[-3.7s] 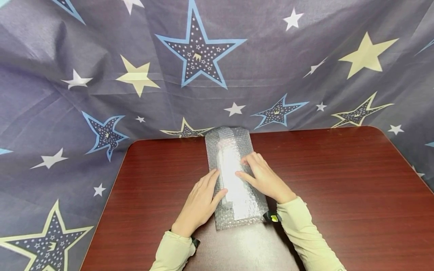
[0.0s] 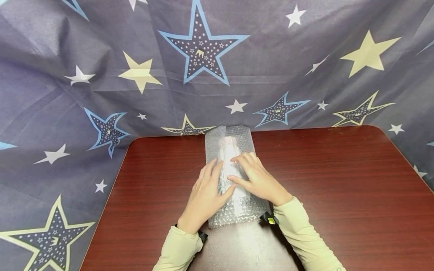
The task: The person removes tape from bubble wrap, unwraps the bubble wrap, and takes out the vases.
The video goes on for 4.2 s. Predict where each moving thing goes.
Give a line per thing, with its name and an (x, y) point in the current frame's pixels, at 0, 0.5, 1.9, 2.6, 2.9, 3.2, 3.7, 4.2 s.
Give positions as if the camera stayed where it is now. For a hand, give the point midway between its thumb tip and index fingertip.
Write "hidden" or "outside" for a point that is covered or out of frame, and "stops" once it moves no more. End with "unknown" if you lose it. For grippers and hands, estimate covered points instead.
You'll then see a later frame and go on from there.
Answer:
left hand: (223, 173) (214, 171) (208, 171) (204, 170) (201, 169) (199, 170) (194, 172) (190, 173)
right hand: (225, 169) (225, 169) (230, 177) (242, 174) (246, 172) (252, 170) (260, 166) (267, 163)

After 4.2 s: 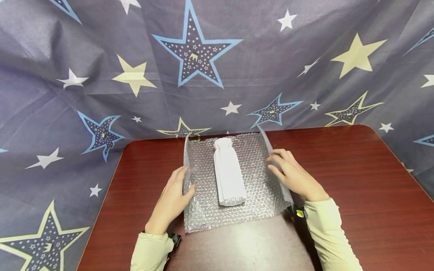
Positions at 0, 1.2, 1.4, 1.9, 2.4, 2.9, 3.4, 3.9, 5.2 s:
left hand: (186, 175) (180, 176) (179, 176) (177, 178) (174, 179) (172, 178) (165, 172) (164, 170) (194, 166)
right hand: (262, 164) (271, 162) (272, 162) (279, 162) (282, 164) (285, 163) (291, 161) (291, 157) (254, 157)

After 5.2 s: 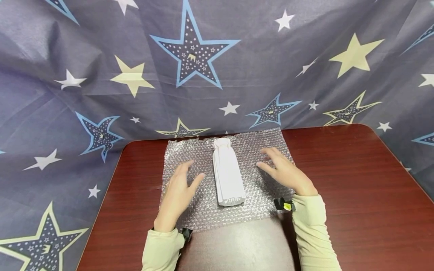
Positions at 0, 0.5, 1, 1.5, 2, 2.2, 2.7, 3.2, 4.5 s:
white ribbed vase: (227, 172) (227, 172) (227, 172) (227, 172) (227, 171) (228, 172) (227, 172) (228, 171) (220, 165)
left hand: (193, 166) (204, 168) (213, 171) (214, 170) (214, 170) (215, 171) (215, 171) (216, 171) (210, 167)
right hand: (252, 157) (242, 158) (233, 161) (229, 163) (226, 163) (226, 162) (227, 162) (229, 160) (222, 160)

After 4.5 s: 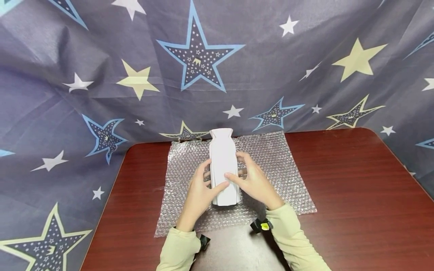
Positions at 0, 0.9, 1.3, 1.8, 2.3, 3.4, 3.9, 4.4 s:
white ribbed vase: (224, 167) (222, 164) (221, 162) (218, 161) (208, 158) (180, 152) (166, 149) (155, 145)
left hand: (214, 169) (213, 167) (211, 166) (207, 166) (198, 162) (171, 158) (159, 156) (148, 153)
right hand: (225, 162) (222, 162) (220, 162) (217, 163) (208, 159) (182, 154) (169, 149) (159, 145)

